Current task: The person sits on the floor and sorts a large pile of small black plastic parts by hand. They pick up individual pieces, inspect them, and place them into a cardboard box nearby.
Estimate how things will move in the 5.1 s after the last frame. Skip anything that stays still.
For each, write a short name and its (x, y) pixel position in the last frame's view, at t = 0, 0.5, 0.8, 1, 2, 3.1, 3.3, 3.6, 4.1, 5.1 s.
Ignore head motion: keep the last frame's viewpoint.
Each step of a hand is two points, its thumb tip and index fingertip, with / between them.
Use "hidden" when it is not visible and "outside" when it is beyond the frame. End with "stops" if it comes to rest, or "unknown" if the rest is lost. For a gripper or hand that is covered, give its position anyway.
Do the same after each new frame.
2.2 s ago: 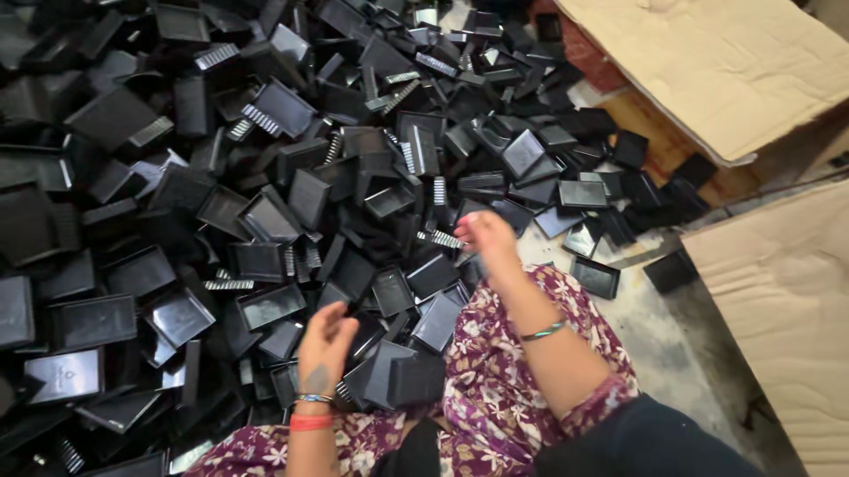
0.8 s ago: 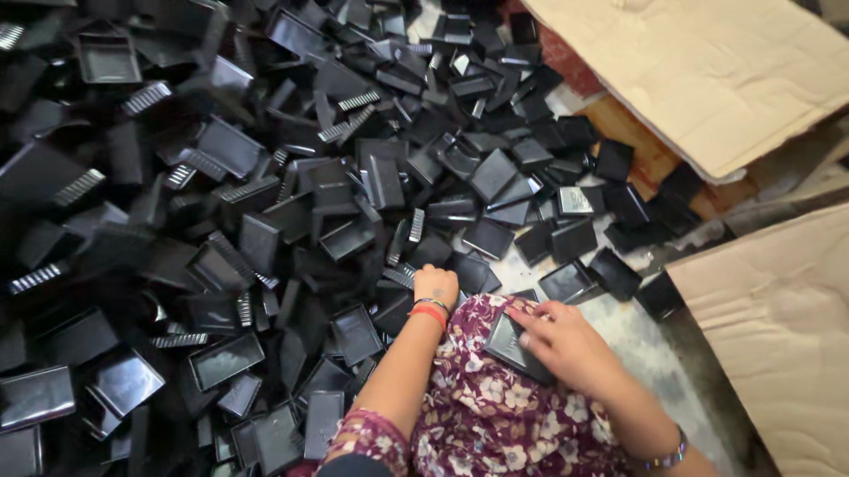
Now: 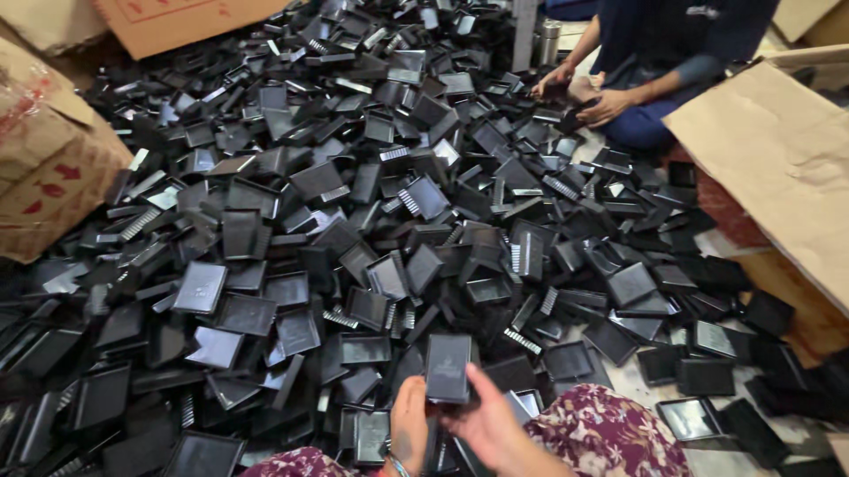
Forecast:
black plastic case: (448, 367) (454, 377) (455, 377) (462, 375) (438, 414) outside outside hidden hidden hidden
flat black plastic lid: hidden hidden hidden hidden hidden (612, 356) (490, 435) (508, 421) stops
black ribbed plastic piece: hidden hidden hidden hidden hidden (391, 320) (397, 325) (389, 329) (381, 346) hidden
left hand: (421, 376)/(432, 370) (458, 395)/(439, 375) (450, 391)/(426, 360) (452, 390)/(442, 361) (430, 375)/(416, 386) (406, 343)/(395, 327) (416, 334)/(391, 314) (391, 340)/(380, 321) (381, 367)/(369, 333) (414, 386)/(422, 368)
right hand: (475, 369)/(449, 374) (472, 394)/(465, 374) (473, 387)/(462, 373) (476, 383)/(466, 368) (450, 417)/(453, 400) (608, 353)/(626, 342) (521, 409)/(517, 396) (545, 282)/(560, 264) (523, 330)/(517, 315) (511, 334)/(509, 316)

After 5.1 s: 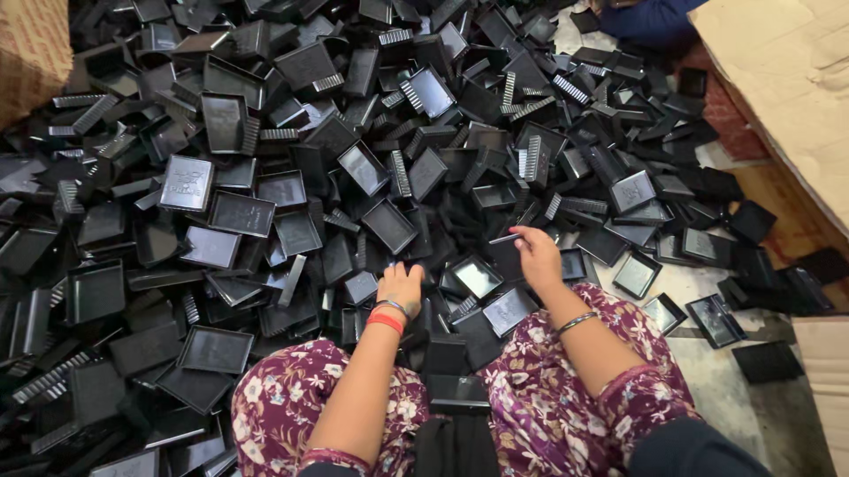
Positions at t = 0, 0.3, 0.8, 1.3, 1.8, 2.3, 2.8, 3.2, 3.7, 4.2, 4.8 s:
black ribbed plastic case: (505, 244) (509, 260) (452, 290) (455, 287) (462, 276) (463, 281) (483, 288) (493, 297) hidden hidden hidden
black ribbed plastic case: hidden hidden hidden hidden hidden hidden hidden hidden hidden (347, 220) (472, 269)
left hand: (413, 288)/(421, 271) (414, 293)/(413, 266) (442, 283)/(434, 249) (451, 306)/(442, 263) (441, 296)/(426, 259) (453, 298)/(442, 260) (483, 305)/(470, 292) (491, 327)/(475, 307) (332, 190)/(331, 192) (362, 230)/(338, 216) (473, 290)/(468, 269)
right hand: (512, 237)/(512, 220) (505, 260)/(521, 246) (469, 289)/(461, 268) (466, 292)/(454, 275) (469, 281)/(456, 268) (475, 286)/(461, 275) (509, 253)/(495, 263) (527, 239)/(498, 260) (484, 244)/(473, 258) (446, 283)/(454, 240) (467, 279)/(473, 247)

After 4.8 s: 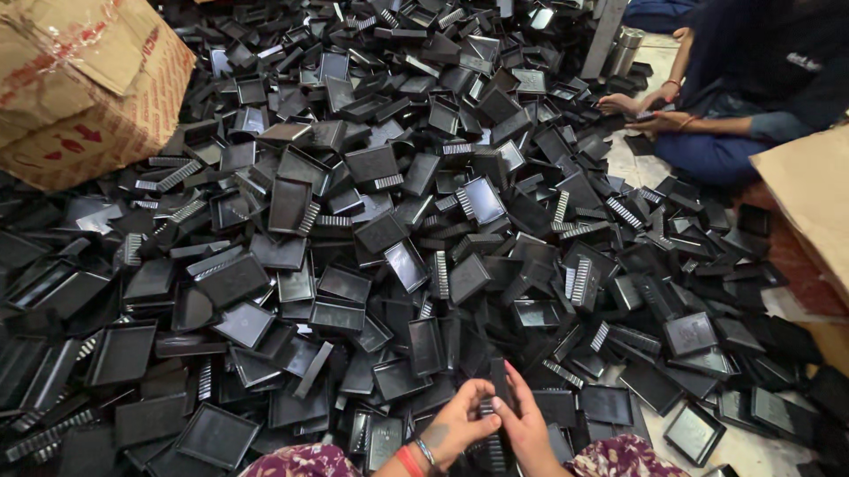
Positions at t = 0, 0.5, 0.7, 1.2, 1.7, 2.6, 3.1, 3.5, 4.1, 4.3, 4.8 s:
black ribbed plastic case: (500, 387) (490, 406) (481, 404) (543, 415) outside hidden hidden hidden hidden hidden hidden
black ribbed plastic case: hidden hidden hidden hidden hidden (506, 399) (482, 388) (487, 396) (479, 400) (485, 401) outside
left hand: (500, 421)/(497, 391) (479, 404)/(470, 363) (478, 406)/(475, 376) (532, 465)/(516, 411) (437, 320)/(436, 314) (394, 292)/(385, 284) (485, 412)/(461, 386) (488, 422)/(475, 419) (483, 407)/(457, 381) (478, 384)/(459, 377) (358, 353)/(345, 347)
right hand: (494, 400)/(504, 364) (501, 405)/(486, 386) (497, 413)/(483, 390) (565, 366)/(547, 393) (565, 358)/(534, 371) (504, 362)/(494, 372) (466, 423)/(500, 352) (495, 411)/(500, 380) (489, 446)/(488, 393) (501, 421)/(496, 392) (521, 412)/(511, 423)

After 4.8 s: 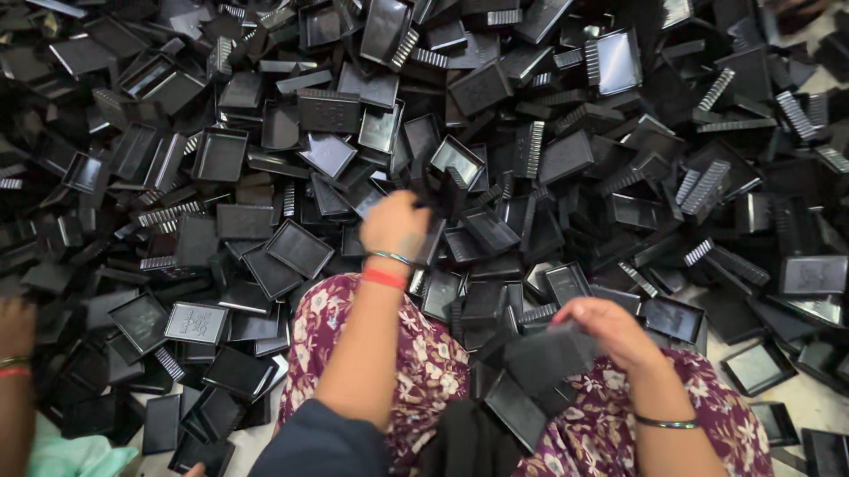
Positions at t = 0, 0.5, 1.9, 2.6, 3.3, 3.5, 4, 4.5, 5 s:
black ribbed plastic case: (549, 358) (534, 383) hidden hidden hidden hidden hidden hidden hidden
black ribbed plastic case: hidden (544, 301) (568, 273) (550, 289) (571, 292) (509, 393) hidden hidden hidden
left hand: (425, 212)/(413, 205) (526, 273)/(529, 277) (540, 286)/(541, 261) (530, 283)/(529, 251) (552, 293)/(543, 277) (518, 343)/(534, 344) (414, 144)/(408, 139) (550, 262)/(548, 253) (384, 130)/(356, 114)
right hand: (573, 306)/(559, 313) (547, 318)/(563, 260) (566, 296)/(584, 257) (571, 296)/(558, 274) (604, 288)/(584, 279) (640, 279)/(586, 280) (593, 266)/(571, 268) (598, 266)/(571, 263) (583, 269)/(556, 270)

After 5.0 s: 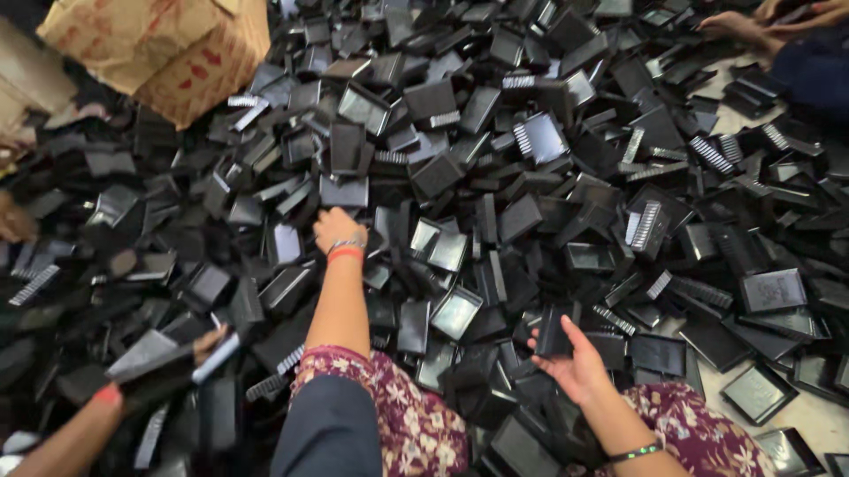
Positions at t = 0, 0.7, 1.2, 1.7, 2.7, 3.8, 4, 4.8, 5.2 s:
black ribbed plastic case: (554, 334) (540, 317) (566, 319) (573, 315) (534, 341) hidden hidden hidden hidden
shallow black plastic tray: hidden (457, 293) (544, 328) (545, 328) (528, 338) hidden hidden hidden hidden
black plastic case: hidden hidden hidden hidden hidden (519, 305) (518, 313) (540, 344) (540, 330)
shallow black plastic tray: hidden hidden hidden hidden hidden hidden hidden (528, 157) (473, 225)
left hand: (363, 221)/(338, 211) (442, 296)/(429, 283) (537, 327)/(532, 316) (538, 325)/(527, 308) (530, 320)/(513, 322) (478, 319)/(478, 301) (498, 313)/(502, 294) (559, 186)/(546, 170) (465, 242)/(454, 233)
right hand: (567, 319)/(543, 324) (553, 329)/(536, 310) (577, 336)/(552, 313) (586, 330)/(580, 309) (575, 321)/(557, 311) (553, 317)/(546, 309) (515, 359)/(545, 302) (539, 325)/(535, 306) (561, 308)/(554, 299)

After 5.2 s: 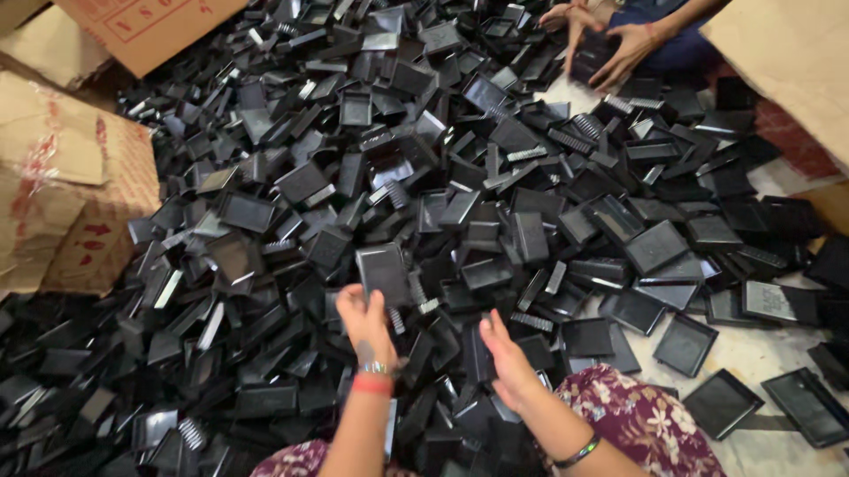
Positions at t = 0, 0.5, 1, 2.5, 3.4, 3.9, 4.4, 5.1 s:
black plastic case: (479, 351) (450, 356) (457, 368) (455, 405) hidden hidden hidden hidden
left hand: (378, 294)/(367, 289) (454, 388)/(431, 331) (460, 381)/(443, 348) (452, 376)/(441, 379) (420, 229)/(418, 228) (409, 235)/(409, 233) (437, 325)/(434, 318) (391, 305)/(373, 295)
right hand: (486, 324)/(487, 314) (460, 383)/(456, 342) (464, 381)/(453, 352) (479, 371)/(459, 359) (457, 343)/(451, 348) (467, 331)/(461, 332) (465, 350)/(455, 334) (458, 343)/(458, 312)

